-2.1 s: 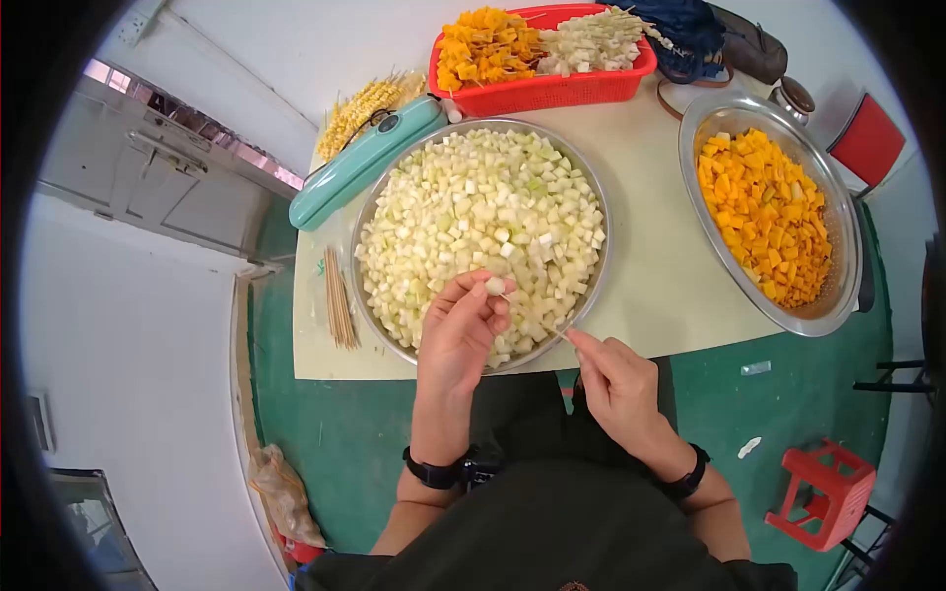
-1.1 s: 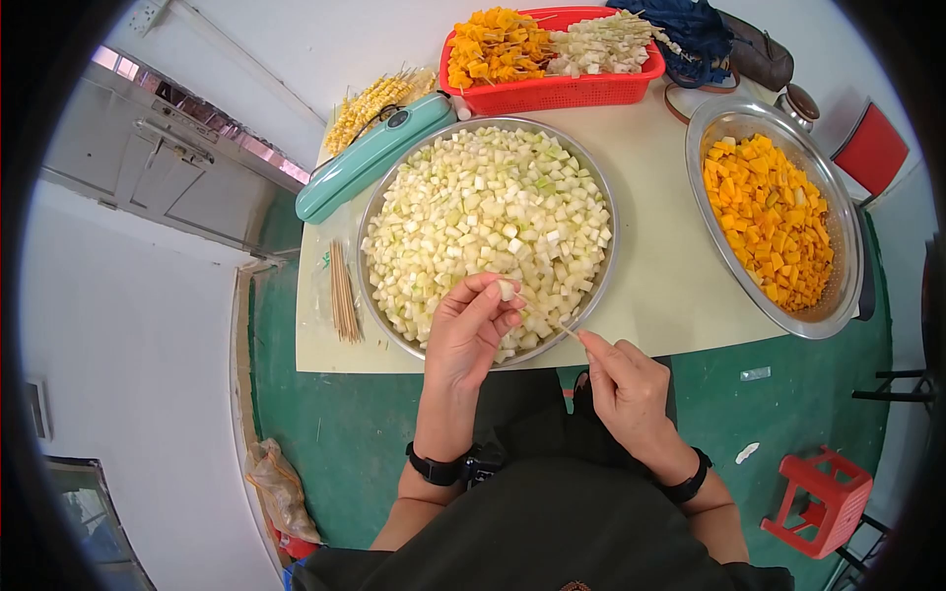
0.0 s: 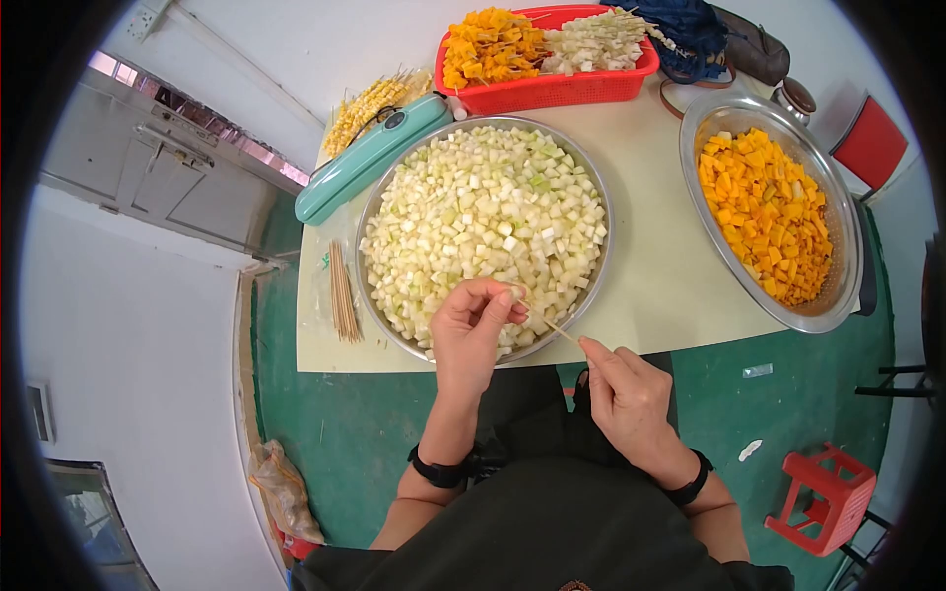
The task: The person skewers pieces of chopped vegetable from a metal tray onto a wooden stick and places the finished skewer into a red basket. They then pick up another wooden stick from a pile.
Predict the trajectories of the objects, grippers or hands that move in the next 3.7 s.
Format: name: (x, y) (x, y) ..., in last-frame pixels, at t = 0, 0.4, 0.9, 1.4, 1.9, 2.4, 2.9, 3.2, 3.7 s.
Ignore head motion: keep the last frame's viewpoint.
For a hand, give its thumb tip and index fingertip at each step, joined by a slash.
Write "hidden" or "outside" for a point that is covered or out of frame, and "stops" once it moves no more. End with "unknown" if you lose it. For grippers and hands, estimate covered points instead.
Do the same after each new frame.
wooden skewer stick: (557, 328) (553, 325) (548, 321) (549, 305) (527, 293) (551, 290) (559, 283) (604, 284) (608, 289)
pale vegetable cube: (514, 293) (518, 292) (522, 294) (567, 319) (538, 298) (578, 325) (583, 321) (616, 310) (629, 321)
left hand: (508, 294)/(510, 290) (513, 297)/(514, 288) (513, 301)/(515, 290) (553, 324)/(557, 314) (528, 304)/(528, 294) (567, 332)/(567, 320) (572, 327)/(575, 313) (542, 295)/(543, 282) (550, 283)/(555, 261)
right hand: (593, 363)/(586, 340) (589, 367)/(584, 340) (586, 366)/(582, 339) (581, 349)/(581, 330) (577, 348)/(579, 343) (576, 347)/(582, 338) (583, 349)/(584, 333) (614, 337)/(611, 325) (640, 337)/(639, 332)

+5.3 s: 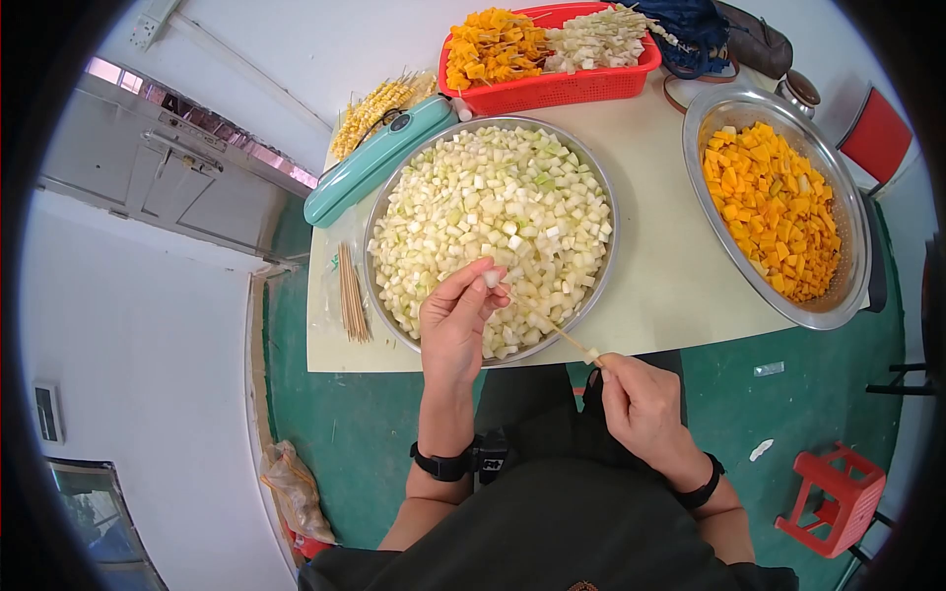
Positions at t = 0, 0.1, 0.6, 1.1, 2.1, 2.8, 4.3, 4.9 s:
wooden skewer stick: (550, 324) (549, 324) (547, 323) (545, 322) (549, 304) (634, 276) (560, 314) (559, 316)
pale vegetable cube: (591, 355) (592, 355) (590, 358) (586, 359) (583, 344) (659, 312) (600, 346) (599, 345)
pale vegetable cube: (491, 278) (491, 278) (497, 280) (505, 285) (568, 321) (653, 303) (590, 338) (591, 338)
left hand: (479, 282)/(487, 258) (479, 280)/(486, 256) (483, 282)/(487, 273) (490, 286)/(494, 278) (554, 323)/(562, 318) (574, 279)/(582, 252) (487, 268)/(498, 244) (480, 267)/(489, 251)
right hand: (609, 372)/(604, 359) (609, 372)/(604, 359) (606, 375)/(604, 362) (598, 377)/(598, 365) (592, 364)/(592, 358) (667, 328)/(663, 322) (615, 363)/(614, 356) (614, 364)/(612, 354)

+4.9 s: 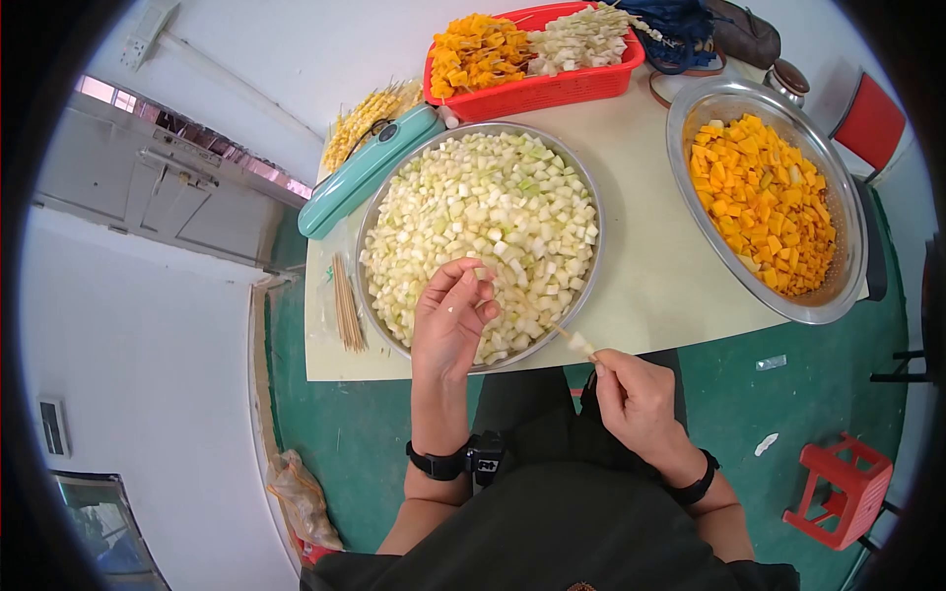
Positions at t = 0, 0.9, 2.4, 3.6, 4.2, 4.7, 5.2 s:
wooden skewer stick: (544, 321) (541, 328) (539, 327) (538, 334) stops
pale vegetable cube: (585, 349) (583, 355) (581, 360) (580, 365) stops
pale vegetable cube: (576, 341) (574, 348) (572, 351) (571, 358) stops
pale green vegetable cube: (482, 273) (482, 284) (480, 283) (479, 292) (481, 297) (484, 301) (485, 307)
left hand: (464, 275)/(473, 259) (468, 284)/(469, 259) (458, 281)/(475, 260) (464, 287)/(471, 271) (469, 293)/(475, 278) (472, 297)/(469, 269) (473, 299)/(474, 276)
right hand: (601, 367)/(599, 357) (601, 370)/(596, 362) (598, 374)/(594, 363) (596, 378)/(593, 368) (595, 380)/(592, 368) (593, 382)/(591, 372) (592, 386)/(588, 375)

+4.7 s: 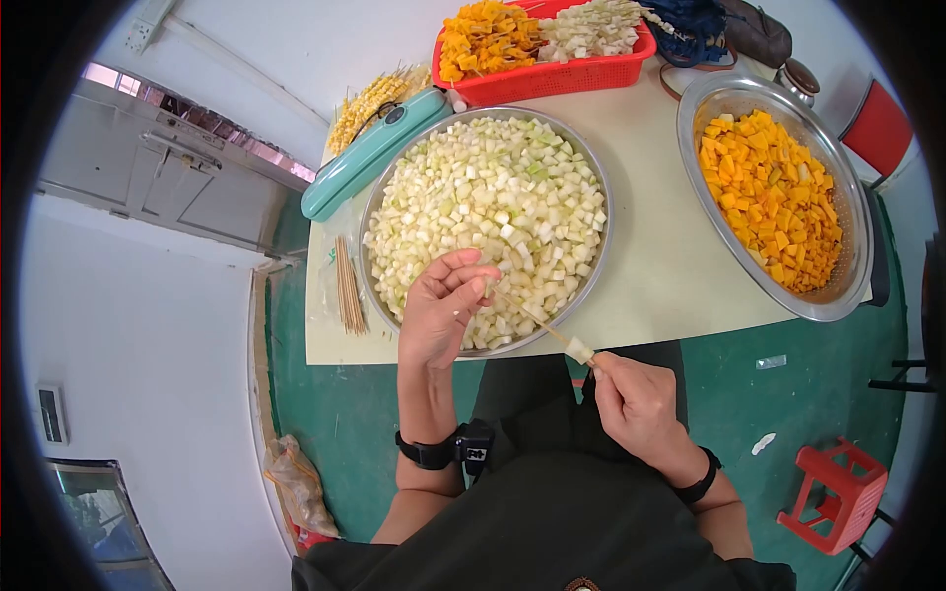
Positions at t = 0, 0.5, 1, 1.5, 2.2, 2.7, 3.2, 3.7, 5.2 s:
wooden skewer stick: (541, 322) (541, 324) (534, 306) (544, 298) (627, 268) (562, 297) (552, 301) (543, 304) (542, 309)
pale vegetable cube: (584, 355) (583, 357) (573, 341) (580, 333) (650, 306) (604, 333) (593, 335) (582, 338) (582, 345)
pale vegetable cube: (575, 347) (574, 350) (565, 331) (573, 324) (644, 296) (595, 325) (584, 328) (573, 330) (573, 336)
pale green vegetable cube: (489, 284) (490, 290) (536, 304) (563, 314) (638, 286) (585, 315) (575, 319) (564, 323) (564, 327)
pale vegetable cube: hidden hidden hidden hidden hidden (507, 245) (489, 254) stops
left hand: (477, 279)/(475, 252) (479, 282)/(480, 259) (522, 296)/(522, 274) (549, 307)/(547, 274) (572, 268)/(588, 256) (504, 253)/(506, 236) (469, 259)/(479, 245) (477, 267)/(475, 240) (466, 259)/(472, 242)
right hand: (599, 370)/(598, 359) (598, 374)/(594, 362) (582, 361)/(578, 354) (593, 350)/(590, 343) (659, 324)/(652, 318) (618, 348)/(615, 341) unknown

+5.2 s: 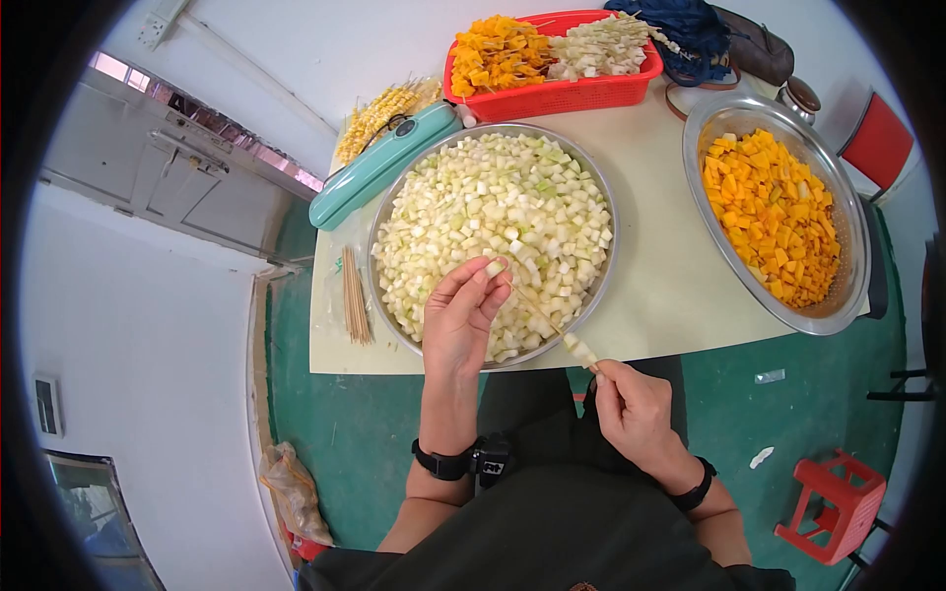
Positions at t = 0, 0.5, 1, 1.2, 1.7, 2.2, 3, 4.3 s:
wooden skewer stick: (550, 324) (551, 323) (549, 324) (549, 325) (549, 327) (555, 326) (558, 306) (579, 305)
pale vegetable cube: (588, 359) (588, 357) (587, 360) (587, 362) (590, 365) (592, 364) (592, 347) (610, 337)
pale vegetable cube: (579, 350) (579, 348) (578, 352) (578, 353) (581, 356) (583, 356) (586, 338) (602, 328)
pale green vegetable cube: (571, 341) (570, 339) (569, 343) (569, 344) (571, 348) (573, 347) (577, 329) (595, 319)
pale vegetable cube: (497, 267) (499, 266) (499, 271) (502, 273) (507, 282) (512, 284) (569, 318) (587, 310)
left hand: (477, 274)/(483, 257) (484, 277)/(487, 257) (480, 278)/(486, 260) (481, 279)/(486, 264) (495, 289)/(499, 277) (504, 294)/(510, 281) (555, 327)/(565, 312) (537, 314)/(539, 303)

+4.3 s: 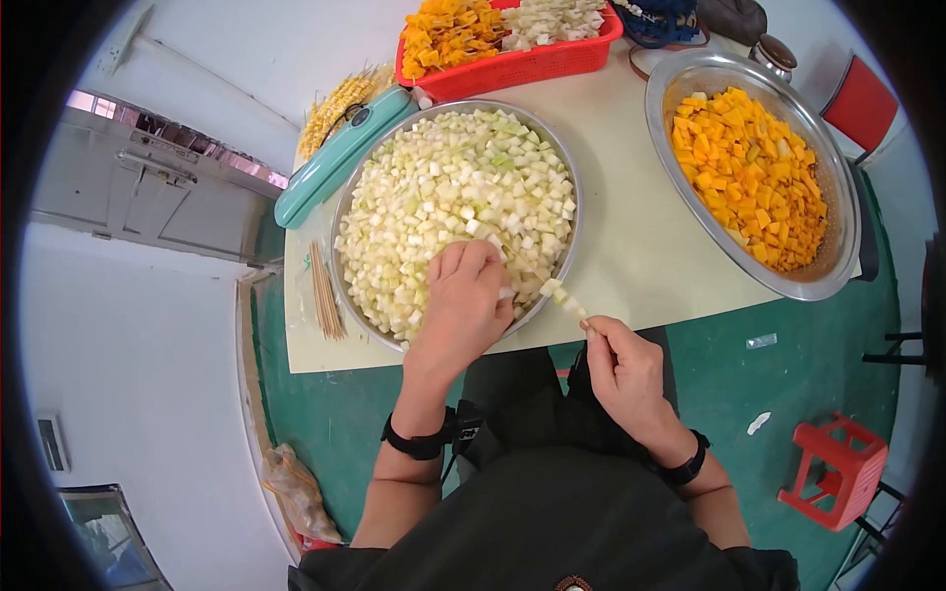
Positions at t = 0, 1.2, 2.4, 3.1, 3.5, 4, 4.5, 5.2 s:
wooden skewer stick: (542, 282) (509, 302) (500, 304) (502, 306) (495, 305) (486, 311) (486, 314) (494, 314)
pale vegetable cube: (578, 313) (553, 334) (547, 343) (550, 346) (542, 344) stops
pale vegetable cube: (569, 304) (542, 325) (537, 334) (540, 338) (532, 336) stops
pale green vegetable cube: (560, 295) (531, 317) (526, 324) (529, 329) (521, 327) stops
pale vegetable cube: (551, 287) (520, 309) (515, 315) (518, 320) (509, 319) (498, 323) (500, 326) (503, 318)
pale vegetable cube: hidden (447, 253) (444, 256) (454, 264) (447, 263) (436, 268) (434, 274) (466, 287)
left hand: (500, 295)/(501, 282) (433, 261)/(440, 238) (431, 264)/(431, 255) (446, 274)/(442, 265) (421, 264)/(454, 248) (429, 269)/(456, 260) (426, 280)/(451, 270) (454, 289)/(486, 285)
right hand: (592, 331)/(591, 326) (568, 352)/(564, 342) (563, 360)/(559, 347) (565, 365)/(560, 350) (552, 363)/(549, 351) (545, 367)/(542, 353) stops

